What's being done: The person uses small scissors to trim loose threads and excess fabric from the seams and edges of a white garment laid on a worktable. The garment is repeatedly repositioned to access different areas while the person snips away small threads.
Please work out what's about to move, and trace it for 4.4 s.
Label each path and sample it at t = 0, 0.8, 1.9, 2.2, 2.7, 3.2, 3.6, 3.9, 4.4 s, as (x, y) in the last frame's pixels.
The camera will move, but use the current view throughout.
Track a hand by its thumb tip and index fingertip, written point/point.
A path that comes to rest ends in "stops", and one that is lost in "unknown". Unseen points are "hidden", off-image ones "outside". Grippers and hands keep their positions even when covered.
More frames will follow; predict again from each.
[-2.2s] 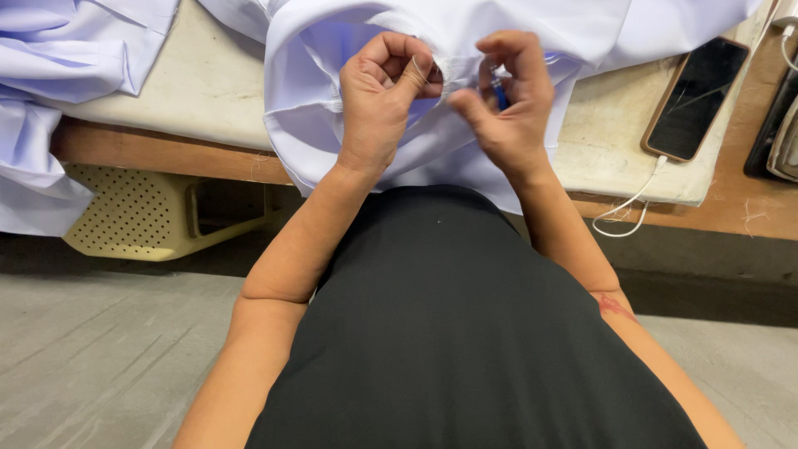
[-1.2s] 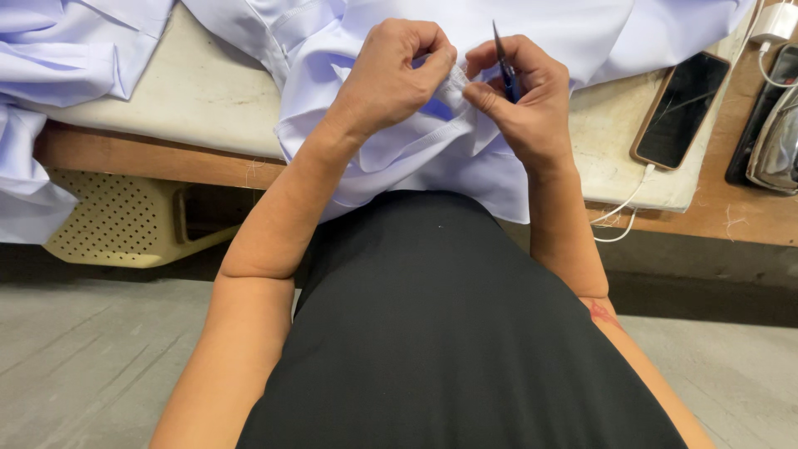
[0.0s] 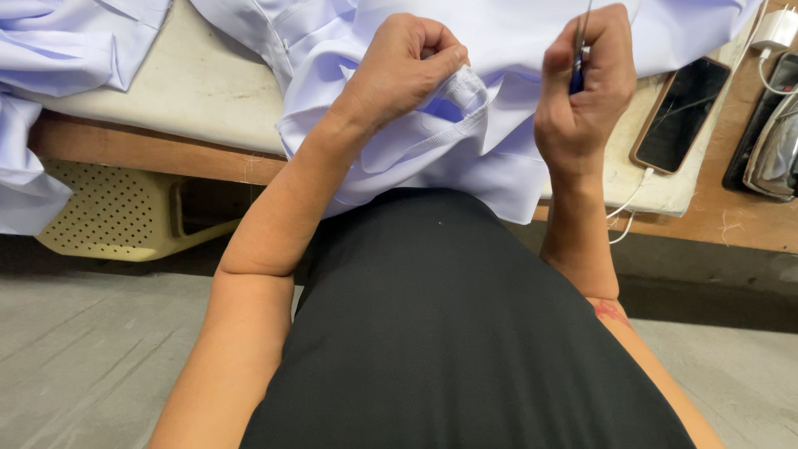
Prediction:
small blue-handled thread scissors: (581, 52) (494, 100) (500, 99) (494, 97) (518, 79) (516, 85) (515, 65) (527, 64) (549, 70)
left hand: (465, 52)/(461, 71) (473, 48)/(472, 62) (467, 49)/(461, 34) (467, 50)/(462, 37) (466, 49)/(459, 39) (464, 42)/(455, 33) (437, 105)/(442, 84) (381, 56)/(387, 58) (473, 127)/(470, 111)
right hand: (547, 47)/(553, 59) (484, 88)/(498, 110) (491, 92)/(507, 109) (474, 90)/(500, 104) (506, 73)/(512, 92) (491, 87)/(503, 89) (495, 73)/(488, 84) (509, 68)/(502, 75) (503, 71)/(508, 74)

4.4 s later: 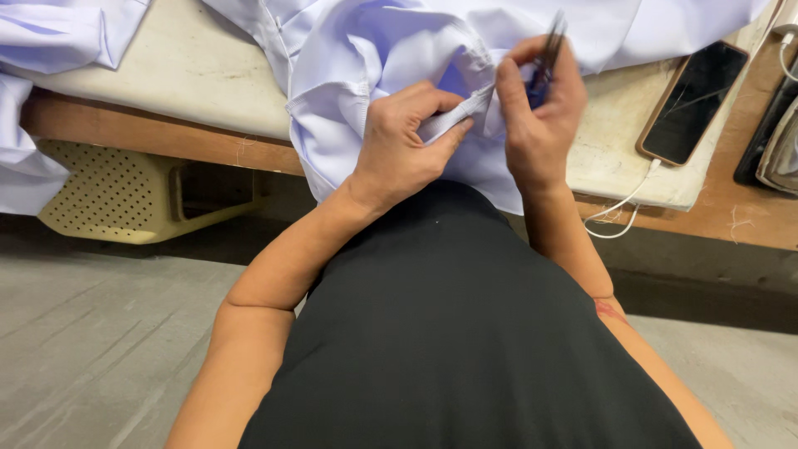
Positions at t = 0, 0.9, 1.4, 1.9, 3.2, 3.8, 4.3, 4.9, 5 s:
small blue-handled thread scissors: (546, 65) (493, 111) (492, 112) (506, 110) (500, 121) (502, 67) (501, 67) (479, 125) (482, 127)
left hand: (467, 121)/(464, 105) (454, 121)/(457, 102) (454, 118)/(457, 102) (459, 118)/(461, 101) (461, 123)/(459, 104) (426, 139)/(434, 131) (419, 117)/(438, 89) (426, 109)/(440, 87) (427, 109)/(441, 86)
right hand: (499, 65)/(504, 68) (468, 106)/(496, 108) (467, 105)/(495, 108) (485, 104)/(501, 105) (485, 103)/(491, 121) (478, 72)/(478, 86) (480, 72)/(477, 84) (464, 115)/(479, 126) (468, 114)/(478, 129)

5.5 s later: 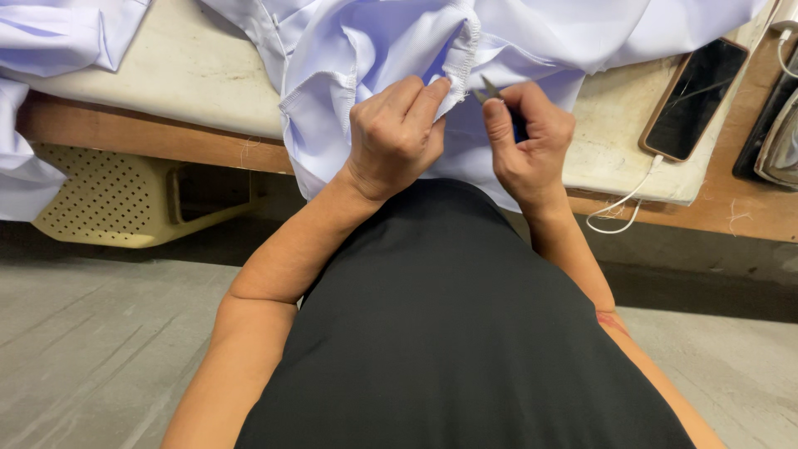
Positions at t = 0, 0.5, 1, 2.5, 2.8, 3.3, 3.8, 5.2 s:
white garment: (469, 65) (469, 65) (466, 59) (466, 62) (465, 64) (463, 61) (464, 59) (454, 75)
small blue-handled thread scissors: (505, 109) (484, 111) (472, 93) (482, 100) (479, 95) (485, 92) (489, 89) (589, 57)
left hand: (433, 105)/(444, 80) (439, 103)/(442, 82) (441, 105)/(442, 87) (435, 93)/(441, 74) (437, 91)/(439, 73) (437, 91)/(437, 79) (436, 93)/(436, 81) (289, 49)/(298, 50)
right hand: (488, 100)/(495, 111) (470, 109)/(485, 114) (458, 92)/(462, 103) (465, 98)/(491, 109) (465, 88)/(491, 109) (463, 89)/(492, 102) (473, 84)/(496, 96) (557, 54)/(600, 52)

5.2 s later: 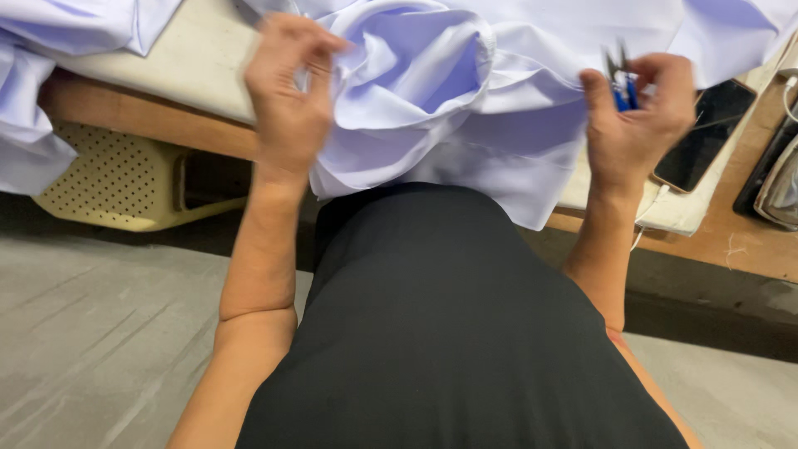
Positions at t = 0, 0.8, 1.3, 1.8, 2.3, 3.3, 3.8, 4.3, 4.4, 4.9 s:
white garment: (486, 87) (454, 58) (479, 58) (444, 73) (410, 53) (369, 14) outside (390, 24) (393, 35) (394, 57)
small blue-handled thread scissors: (621, 82) (709, 2) (619, 26) (665, 59) (626, 87) (535, 52) (489, 34) (495, 75) (495, 63) (512, 59)
left hand: (339, 46)/(347, 47) (248, 40)/(208, 5) (206, 8)/(244, 20) (333, 134)/(333, 73) outside (48, 8)/outside outside (376, 55)/(369, 39) (422, 60)/(402, 37) (439, 75)/(439, 74)
right hand: (591, 76)/(631, 78) outside (604, 35)/(617, 40) (662, 50)/(631, 49) (599, 77)/(613, 68) unknown

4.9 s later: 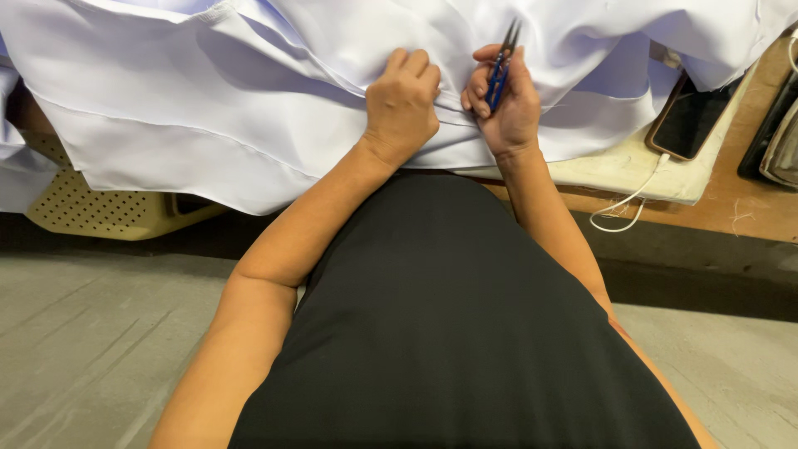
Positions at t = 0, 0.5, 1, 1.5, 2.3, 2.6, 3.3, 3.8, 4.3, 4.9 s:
white garment: (380, 75) (395, 76) (392, 78) (392, 78) (392, 78) (392, 78) (392, 78) (392, 78) (416, 71) (449, 27)
small blue-handled thread scissors: (501, 67) (449, 94) (456, 91) (486, 64) (455, 90) (441, 94) (442, 94) (700, 65) (684, 63) hidden
left hand: (427, 88)/(428, 88) (416, 62)/(410, 70) (398, 51)/(393, 60) (384, 54)/(380, 59) (409, 76)/(401, 77) (406, 84)/(400, 85) (409, 75)/(401, 80) outside (277, 43)/(279, 55) outside
right hand: (521, 50)/(480, 59) (435, 99)/(450, 96) (442, 89)/(457, 91) (484, 67)/(486, 75) (440, 92)/(455, 87) (429, 100)/(444, 87) (428, 94)/(442, 94) (679, 79)/(671, 76) (650, 39)/(690, 25) (723, 96)/(744, 64)

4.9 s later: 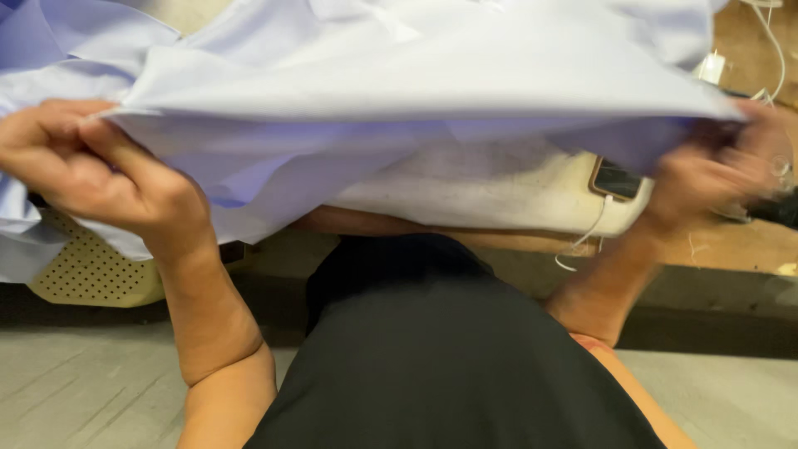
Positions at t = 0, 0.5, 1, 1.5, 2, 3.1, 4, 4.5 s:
white garment: (399, 100) (376, 126) (362, 142) stops
small blue-handled thread scissors: hidden hidden (438, 85) (399, 70) (362, 61) (371, 57) (372, 58) (369, 72)
left hand: (102, 115)/(106, 123) (228, 65)/(217, 17) (328, 93)/(319, 59) (321, 45)/(320, 52) (324, 39)/(323, 44) (327, 43)/(330, 45) (325, 38)/(323, 43) (332, 61)/(331, 61)

